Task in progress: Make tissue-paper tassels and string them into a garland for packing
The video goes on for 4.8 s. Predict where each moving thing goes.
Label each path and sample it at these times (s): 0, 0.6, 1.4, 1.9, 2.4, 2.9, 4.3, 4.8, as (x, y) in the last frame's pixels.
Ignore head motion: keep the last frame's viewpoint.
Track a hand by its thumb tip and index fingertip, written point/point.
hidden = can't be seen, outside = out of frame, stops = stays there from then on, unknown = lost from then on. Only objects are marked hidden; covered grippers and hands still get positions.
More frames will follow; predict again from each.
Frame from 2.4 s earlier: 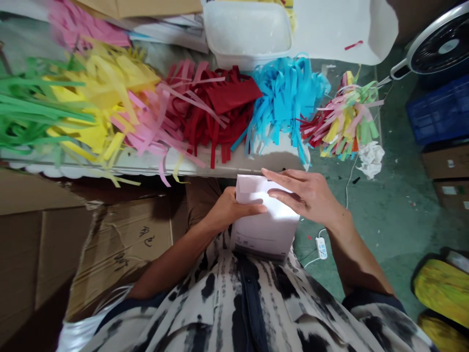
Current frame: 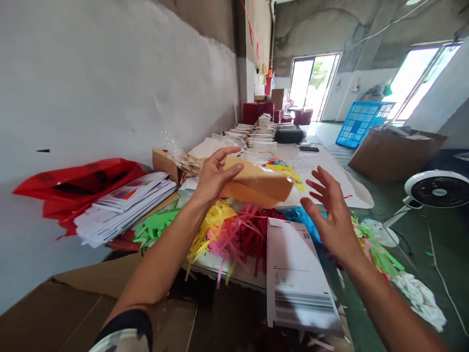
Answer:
tan sticker backing sheet: (256, 184) (283, 231) (279, 248) (275, 258) (265, 278) (267, 289) (268, 297) (264, 311)
left hand: (246, 167)/(241, 151) (298, 184)/(299, 197) (306, 228)/(306, 231) (310, 229)/(305, 241) (290, 224)/(287, 230) (286, 233)/(279, 247) (286, 250)/(282, 258) (279, 248)/(282, 252)
right hand: (300, 201)/(313, 170) (322, 215)/(319, 200) (319, 231)/(315, 228) (317, 235)/(313, 233) (309, 239)/(307, 238) (299, 241)/(294, 239) (315, 225)/(316, 227) (289, 228)/(291, 231)

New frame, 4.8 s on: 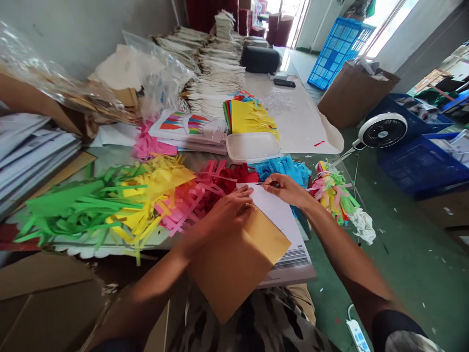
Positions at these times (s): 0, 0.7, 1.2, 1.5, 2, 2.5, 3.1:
tan sticker backing sheet: (238, 257) (236, 261) (236, 260) (242, 255) (268, 278) (264, 291) (241, 274)
left hand: (251, 211)/(255, 213) (251, 210)/(256, 213) (250, 209)/(255, 212) (253, 203)/(256, 201) (268, 221)/(266, 192) (280, 227)/(275, 232) (247, 210)/(245, 210)
right hand: (262, 187)/(265, 189) (260, 191)/(259, 189) (273, 195)/(261, 196) (285, 205)/(275, 203) (302, 230)/(296, 223) (298, 232)/(282, 224) (297, 223)/(292, 203)

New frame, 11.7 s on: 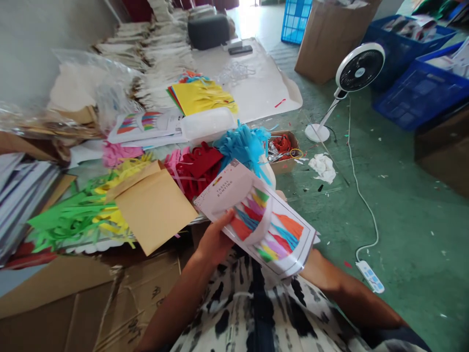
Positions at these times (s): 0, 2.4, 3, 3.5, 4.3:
white printed tassel garland package: (256, 221) (242, 239) (235, 227) (233, 234) (241, 235)
left hand: (231, 208)/(239, 205) (224, 253)/(226, 219) (235, 242)/(231, 222) (234, 250)/(230, 245) (209, 231)/(206, 222)

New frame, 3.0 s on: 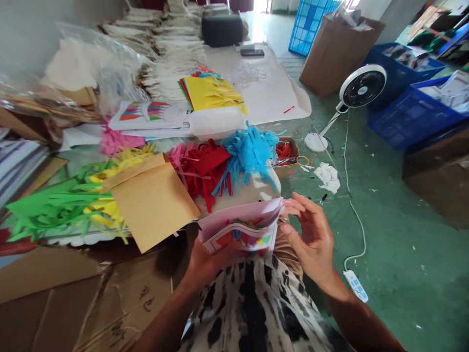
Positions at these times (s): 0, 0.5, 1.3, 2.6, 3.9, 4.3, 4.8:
white printed tassel garland package: (242, 229) (240, 236) (249, 238) (244, 240) (247, 241) stops
left hand: (241, 244)/(238, 224) (238, 253)/(234, 248) (215, 231)/(212, 221) (228, 216)/(230, 196) (244, 208)/(256, 202) (244, 210)/(258, 207) (248, 206)/(260, 206)
right hand: (282, 225)/(293, 198) (281, 224)/(286, 210) (276, 223)/(269, 216) (272, 217)/(266, 206) (273, 217)/(267, 206) (274, 218)/(266, 212) (273, 217)/(265, 208)

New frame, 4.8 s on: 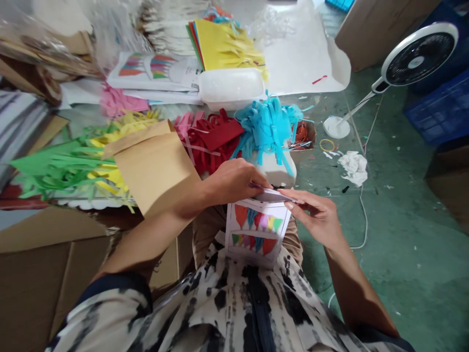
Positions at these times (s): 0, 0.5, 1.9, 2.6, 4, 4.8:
left hand: (260, 190)/(274, 192) (248, 182)/(257, 180) (251, 200)/(253, 195) (254, 195)/(261, 194) (269, 200)/(292, 201) (272, 202)/(281, 200)
right hand: (287, 205)/(280, 194) (297, 210)/(288, 202) (295, 206)/(284, 200) (293, 208)/(292, 195) (275, 213)/(277, 195) (273, 214)/(274, 191)

